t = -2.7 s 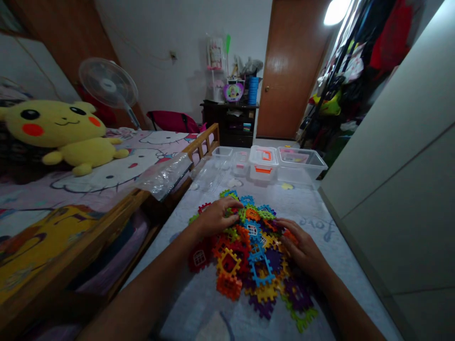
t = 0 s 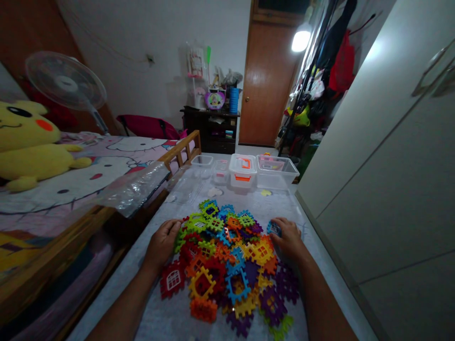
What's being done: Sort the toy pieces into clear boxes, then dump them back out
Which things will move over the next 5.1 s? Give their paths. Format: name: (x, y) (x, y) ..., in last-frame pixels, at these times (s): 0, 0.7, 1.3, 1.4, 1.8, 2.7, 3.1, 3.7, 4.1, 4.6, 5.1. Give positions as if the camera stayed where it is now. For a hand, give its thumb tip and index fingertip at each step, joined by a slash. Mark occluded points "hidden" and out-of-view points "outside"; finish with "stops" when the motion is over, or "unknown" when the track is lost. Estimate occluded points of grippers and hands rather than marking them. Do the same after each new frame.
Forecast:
blue tile with white window: (274, 228) (271, 226) (271, 226) (271, 226) (271, 226) (271, 226) (274, 226) (284, 210) (284, 210) (288, 216) (289, 215)
blue toothed tile: (246, 217) (246, 217) (244, 217) (244, 217) (254, 210) (277, 217) (275, 226) (284, 209) (284, 211) (288, 216) (288, 215)
green window tile: (247, 222) (235, 241) (242, 241) stops
right hand: (272, 232)/(269, 220) (243, 249)/(235, 242) (243, 220)/(245, 214) (243, 221)/(245, 216) (258, 207)/(254, 211) (275, 222)/(272, 209) (273, 235)/(270, 221) (286, 219)/(280, 206) (289, 220)/(280, 206) (294, 226)/(284, 211) (295, 225)/(284, 210)

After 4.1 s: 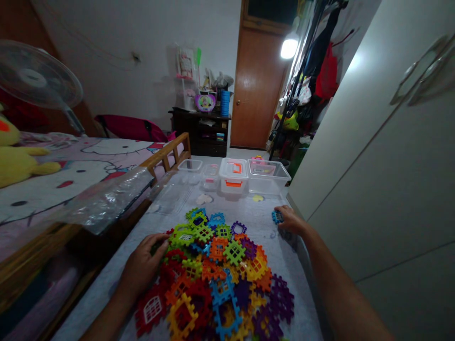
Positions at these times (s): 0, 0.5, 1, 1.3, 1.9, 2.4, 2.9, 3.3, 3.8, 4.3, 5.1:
green window tile: (234, 252) (234, 252) (234, 252) (234, 252) (234, 252) (242, 238) (244, 239) (238, 242) (239, 236) stops
purple window tile: hidden hidden hidden hidden (250, 247) (255, 232) (256, 233) (256, 232) (256, 231) (259, 230) (260, 231)
purple toothed tile: (282, 296) (282, 296) (282, 296) (282, 296) (282, 296) (282, 296) (282, 296) (282, 296) (282, 296) (282, 296) (278, 284)
purple frame tile: hidden hidden hidden hidden hidden hidden hidden hidden hidden (281, 299) (278, 286)
right hand: (282, 226)/(273, 212) (287, 233)/(277, 217) (288, 232)/(277, 216) (285, 229)/(276, 209) (245, 262)/(240, 235) (252, 233)/(251, 235) (257, 226)/(255, 222) (235, 253)/(236, 240) (255, 229)/(252, 222) (260, 238)/(255, 224) (282, 305)/(267, 268)

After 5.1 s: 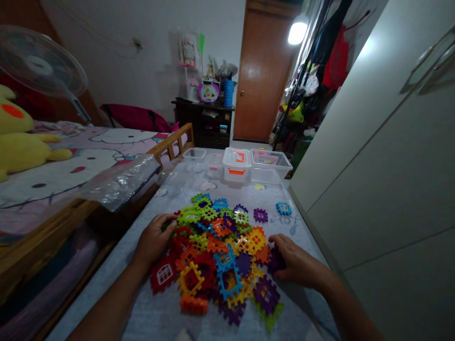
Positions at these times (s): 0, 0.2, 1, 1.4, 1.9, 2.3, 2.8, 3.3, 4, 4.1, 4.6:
purple toothed tile: (276, 260) (273, 245) (278, 237) (276, 229) stops
purple frame tile: (276, 263) (273, 248) (271, 241) (271, 241) (272, 241) (272, 245) (274, 243) (280, 249) (274, 226) stops
right hand: (279, 277)/(267, 247) (275, 257)/(267, 240) (279, 242)/(274, 236) (280, 239)/(274, 226) (273, 249)/(268, 235) (276, 255)/(267, 243) (279, 242)/(271, 242) (278, 257)/(272, 239) (278, 233)/(268, 219) (276, 233)/(266, 219) (276, 233)/(271, 222)

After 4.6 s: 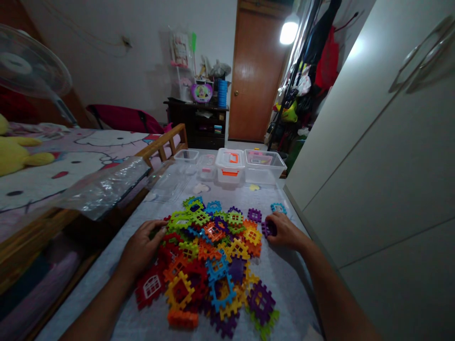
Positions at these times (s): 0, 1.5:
purple toothed tile: (269, 228) (259, 211)
purple frame tile: (269, 229) (259, 211)
right hand: (270, 235)/(265, 223) (259, 219)/(258, 211)

